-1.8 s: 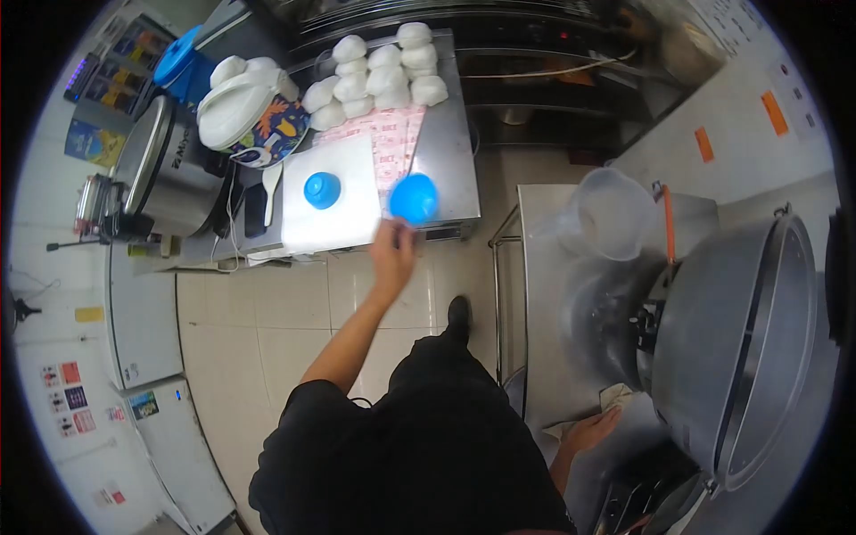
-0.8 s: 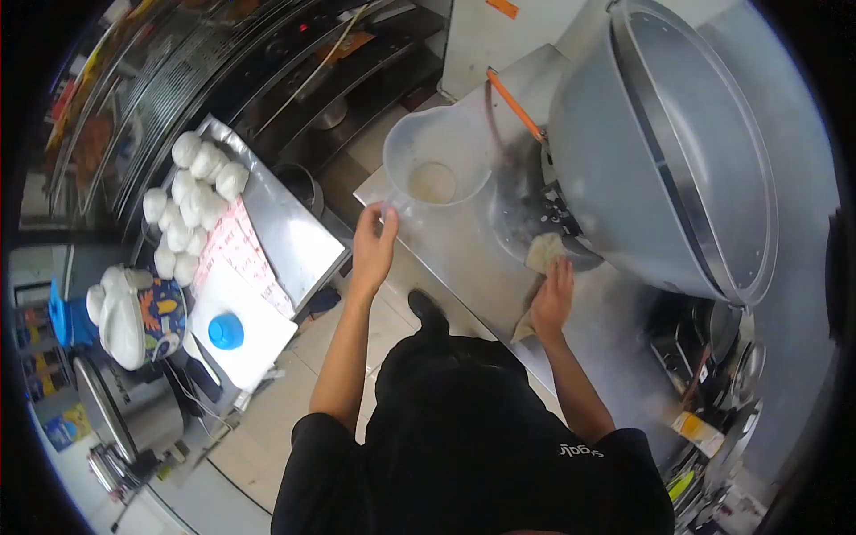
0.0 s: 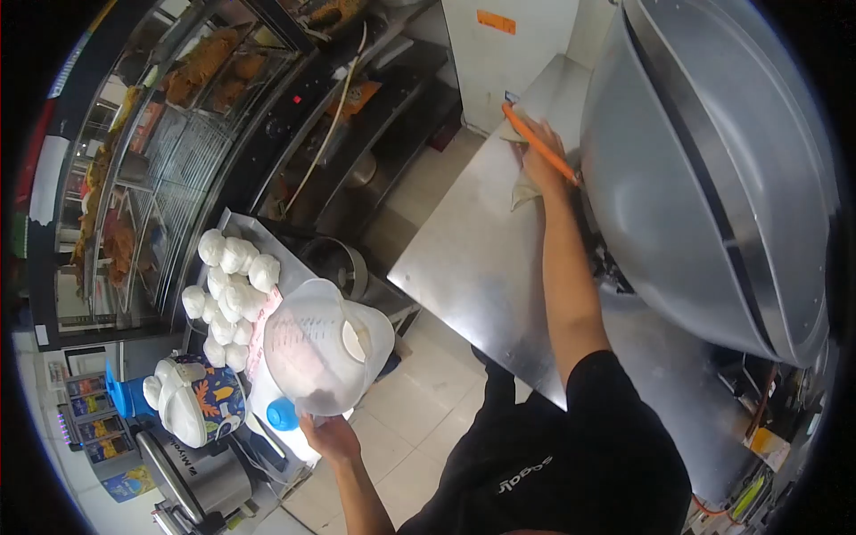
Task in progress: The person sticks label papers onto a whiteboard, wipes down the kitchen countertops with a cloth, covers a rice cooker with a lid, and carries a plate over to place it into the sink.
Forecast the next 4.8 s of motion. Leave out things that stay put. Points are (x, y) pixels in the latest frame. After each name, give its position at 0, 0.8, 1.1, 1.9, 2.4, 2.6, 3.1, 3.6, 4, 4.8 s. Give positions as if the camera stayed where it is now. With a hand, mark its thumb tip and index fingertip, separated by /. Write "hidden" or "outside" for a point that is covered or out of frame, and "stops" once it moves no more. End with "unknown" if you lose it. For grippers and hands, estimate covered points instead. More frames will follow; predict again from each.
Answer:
clear plastic measuring jug: (325, 348) (462, 219) stops
beige wiping cloth: (524, 160) (658, 339) (518, 343) (669, 418) (694, 394) (695, 394) (695, 393) (672, 409) (675, 422) (675, 422)
round steel rice cooker lid: hidden hidden hidden (598, 371) (598, 371) (592, 364) (570, 388) (451, 491) outside outside
left hand: (302, 410)/(306, 392) (420, 273)/(437, 274) (410, 334)/(410, 320) (476, 493)/(474, 491) (553, 407)/(546, 398) (579, 387)/(567, 376) (554, 412)/(555, 410) (447, 505)/(452, 506) outside unknown
right hand: (530, 141)/(528, 124) (654, 362)/(666, 341) (545, 357)/(528, 339) (676, 433)/(677, 420) (686, 417)/(694, 402) (695, 418)/(703, 403) (687, 416)/(693, 401) (674, 421)/(681, 407) (607, 493)/(618, 480) outside

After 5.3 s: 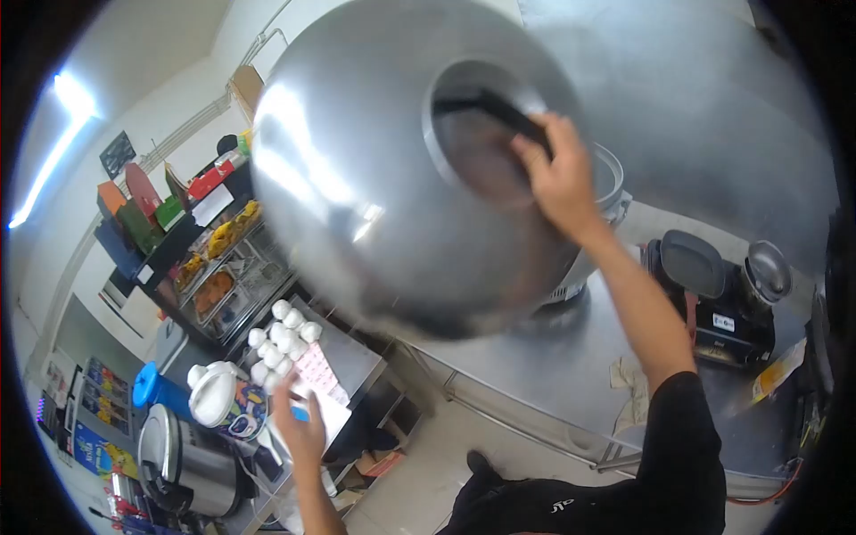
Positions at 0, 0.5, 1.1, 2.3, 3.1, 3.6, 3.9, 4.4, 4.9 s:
beige wiping cloth: (629, 393) (629, 393) (629, 393) (637, 418) (703, 395) (767, 420) (764, 380) (748, 428) outside
round steel rice cooker lid: (421, 167) (527, 138) (531, 181) (525, 166) stops
left hand: (313, 403)/(299, 385) (434, 462)/(432, 464) (429, 411)/(430, 413) (643, 430)/(645, 424) (725, 420)/(730, 395) (785, 423)/(792, 410) (775, 393)/(781, 380) (761, 443)/(763, 431) outside
right hand: (518, 142)/(529, 122) (528, 108)/(538, 102) (543, 142)/(546, 137) (648, 450)/(656, 435) outside outside unknown

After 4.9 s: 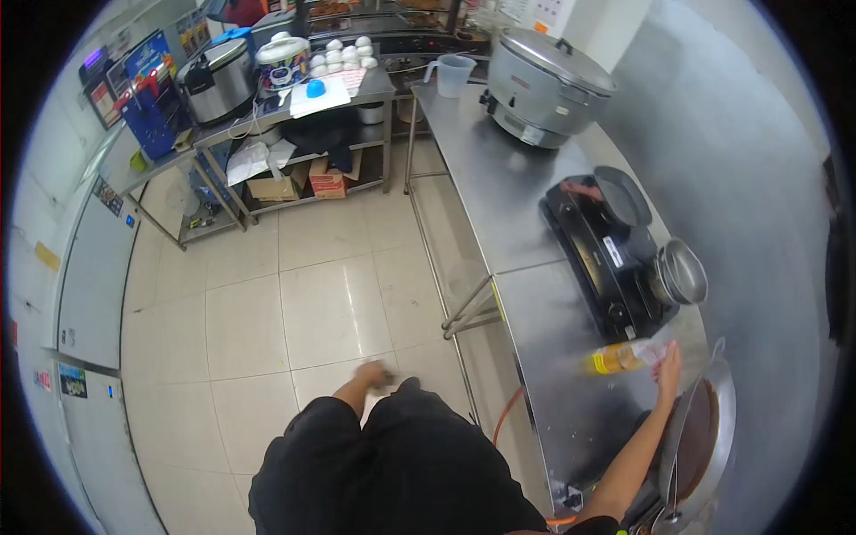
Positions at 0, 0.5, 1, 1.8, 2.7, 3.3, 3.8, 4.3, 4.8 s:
beige wiping cloth: (384, 381) (363, 339) (356, 310) (278, 189) (306, 107) (307, 121) (309, 134) (332, 192) (308, 248)
cooking oil pouch: (631, 354) (613, 346) (521, 211) (373, 153) hidden hidden hidden hidden hidden
left hand: (386, 382)/(386, 373) (368, 348)/(367, 339) (358, 328)/(351, 322) (278, 243)/(277, 245) (298, 171)/(301, 187) (301, 181)/(299, 198) (310, 201)/(306, 209) (347, 258)/(344, 268) (310, 289)/(309, 308)
right hand: (671, 343)/(665, 343) (651, 325)/(650, 323) (544, 193)/(545, 192) (374, 132)/(370, 133) (360, 128)/(365, 129) (364, 126)/(369, 128) (359, 122)/(363, 124) (356, 169)/(357, 171) (319, 266)/(320, 275)

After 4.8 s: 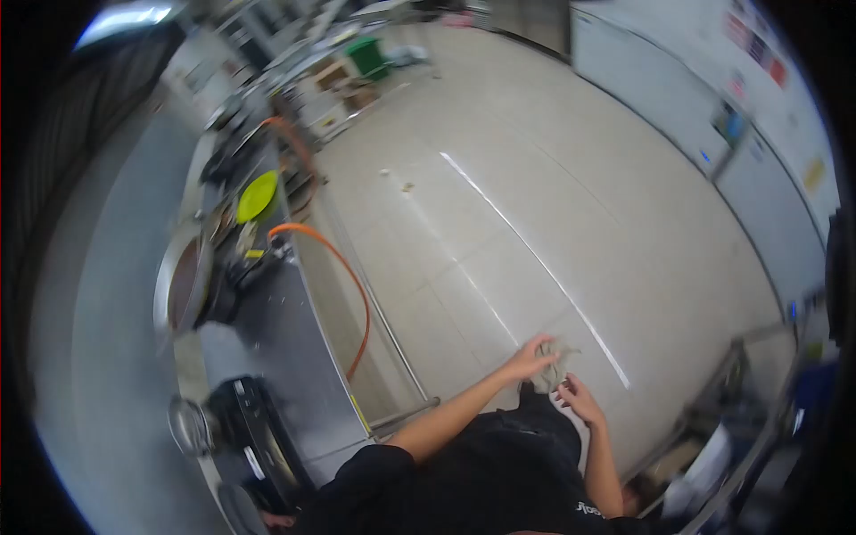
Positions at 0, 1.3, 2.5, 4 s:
beige wiping cloth: (554, 366) (423, 142) (247, 229) (261, 166)
lime green plastic plate: (257, 195) (257, 195) (257, 195) (405, 75)
crumpled off-white rag: (246, 238) (246, 238) (237, 242) (259, 172)
left hand: (555, 355)/(550, 339) (387, 169)/(383, 165) (239, 225)/(232, 237) (267, 163)/(259, 171)
right hand: (560, 387)/(558, 382) (415, 134)/(414, 136) (270, 163)/(276, 167) (421, 69)/(420, 71)

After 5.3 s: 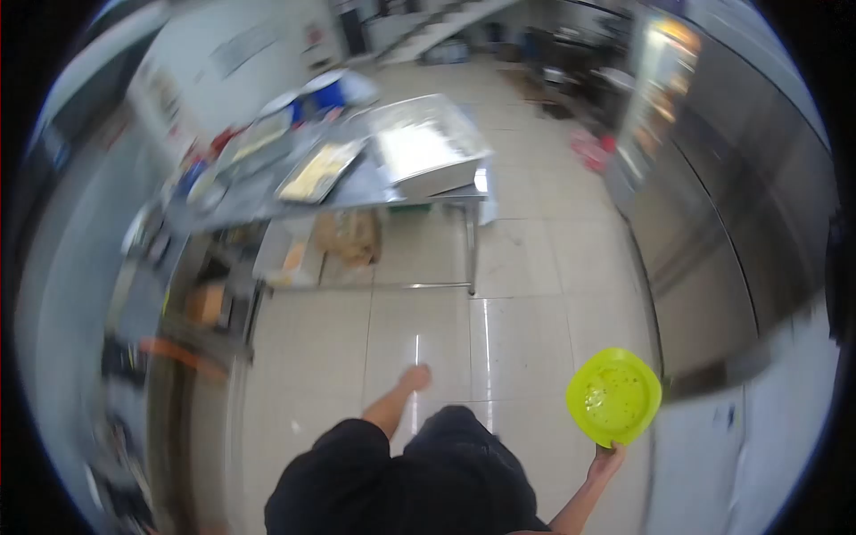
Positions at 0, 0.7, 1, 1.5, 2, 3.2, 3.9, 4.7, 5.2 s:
lime green plastic plate: (613, 397) (648, 189) (622, 115) (548, 49) (519, 50) (505, 29) (539, 19) (552, 25) hidden
left hand: (426, 373)/(424, 371) (548, 224)/(546, 225) (544, 194)/(539, 196) (499, 181)/(494, 186) (491, 70)/(489, 73) (461, 49)/(461, 50) (490, 37)/(490, 38) (499, 42)/(497, 44) (501, 45)/(501, 48)
right hand: (615, 442)/(619, 429) (664, 221)/(662, 218) (635, 143)/(636, 141) (560, 68)/(557, 66) (535, 59)/(531, 61) (507, 35)/(506, 38) (541, 24)/(539, 26) (539, 27)/(539, 27) (499, 27)/(499, 28)

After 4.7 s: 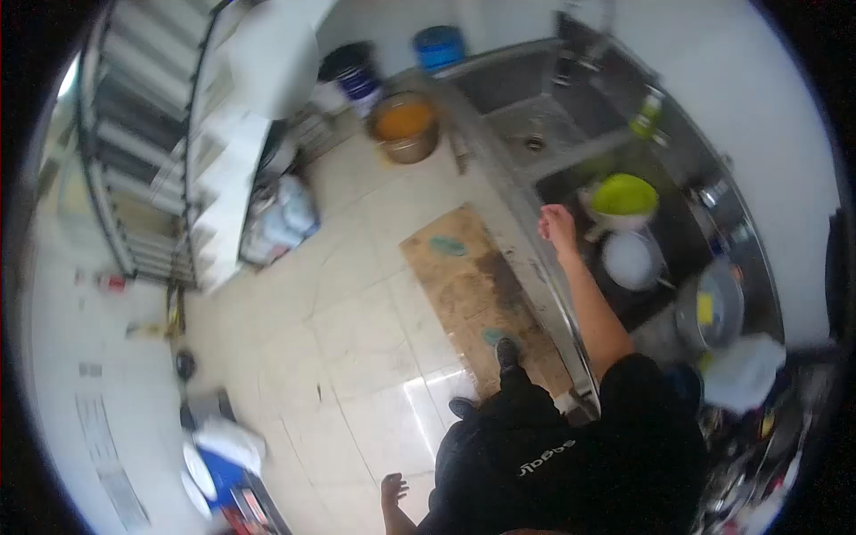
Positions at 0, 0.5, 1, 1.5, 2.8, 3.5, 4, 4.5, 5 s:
left hand: (399, 473)/(398, 473) (419, 516)/(421, 514) outside outside outside outside outside outside unknown
right hand: (546, 211)/(543, 210) (360, 430)/(360, 429) (358, 496)/(360, 493) outside outside outside outside outside outside

